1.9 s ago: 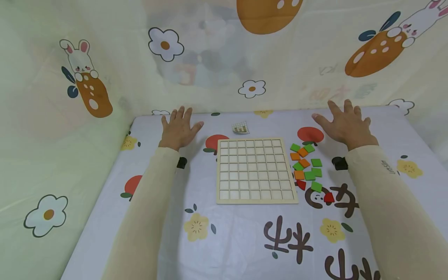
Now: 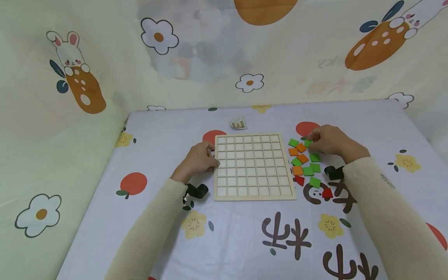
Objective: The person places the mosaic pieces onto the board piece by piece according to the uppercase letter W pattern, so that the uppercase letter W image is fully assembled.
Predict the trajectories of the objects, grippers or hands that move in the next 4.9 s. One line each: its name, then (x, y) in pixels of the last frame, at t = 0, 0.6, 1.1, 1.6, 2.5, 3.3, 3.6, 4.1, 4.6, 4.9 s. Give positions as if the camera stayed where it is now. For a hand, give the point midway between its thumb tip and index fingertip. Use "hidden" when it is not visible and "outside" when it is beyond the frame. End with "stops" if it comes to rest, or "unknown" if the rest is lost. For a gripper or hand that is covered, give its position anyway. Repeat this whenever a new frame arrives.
green square mosaic tile: (307, 143) (310, 137) (307, 140) (303, 141) (286, 145) (272, 150) (270, 152) stops
right hand: (313, 146) (312, 140) (309, 142) (306, 144) (291, 148) (277, 152) stops

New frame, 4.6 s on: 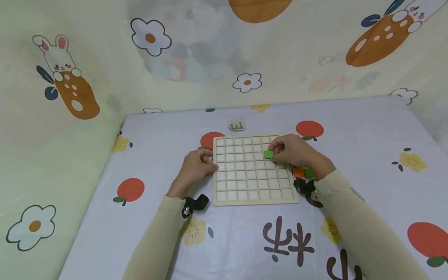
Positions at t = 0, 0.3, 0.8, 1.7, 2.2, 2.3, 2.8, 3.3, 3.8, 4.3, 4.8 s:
right hand: (275, 155) (275, 155) (275, 155) (275, 155) (274, 155) (274, 154) (274, 149) (286, 145) (297, 143) (303, 146) (303, 148)

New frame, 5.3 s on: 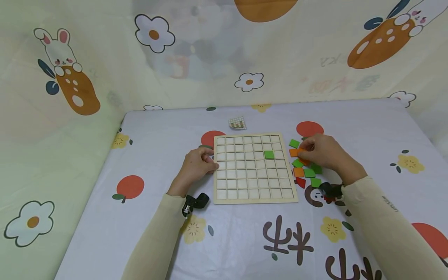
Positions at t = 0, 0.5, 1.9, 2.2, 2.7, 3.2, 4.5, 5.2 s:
orange square mosaic tile: (301, 151) (301, 151) (288, 153) (284, 154) (278, 157) (273, 160) (271, 162) (270, 162)
right hand: (303, 153) (304, 154) (291, 155) (289, 157) (283, 159) (279, 161) stops

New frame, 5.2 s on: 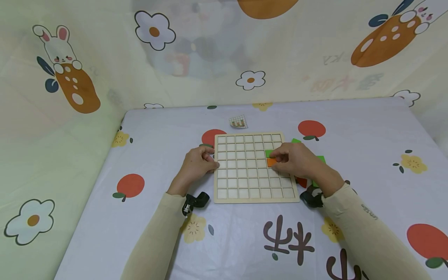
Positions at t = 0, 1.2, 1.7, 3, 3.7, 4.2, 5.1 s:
right hand: (277, 163) (293, 148) (309, 146) (315, 173) (316, 173) (313, 168) (312, 170)

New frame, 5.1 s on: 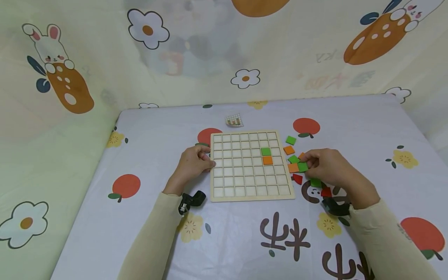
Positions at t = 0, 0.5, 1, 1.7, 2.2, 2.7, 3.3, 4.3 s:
green square mosaic tile: (302, 166) (297, 163) (283, 165) (271, 168) stops
right hand: (307, 167) (302, 166) (290, 167) (279, 169) (279, 169) (278, 170) (277, 170) (293, 159)

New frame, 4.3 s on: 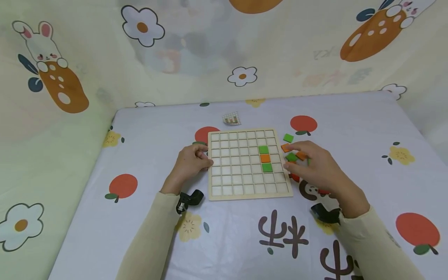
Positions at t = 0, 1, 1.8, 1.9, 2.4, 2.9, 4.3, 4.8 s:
red mosaic tile: (323, 191) (324, 189) (325, 190) (324, 190) (314, 194) (308, 190) (305, 186) (301, 184)
right hand: (290, 157) (328, 188) (327, 191) (327, 191) (319, 192) (315, 189) (306, 188) (303, 184)

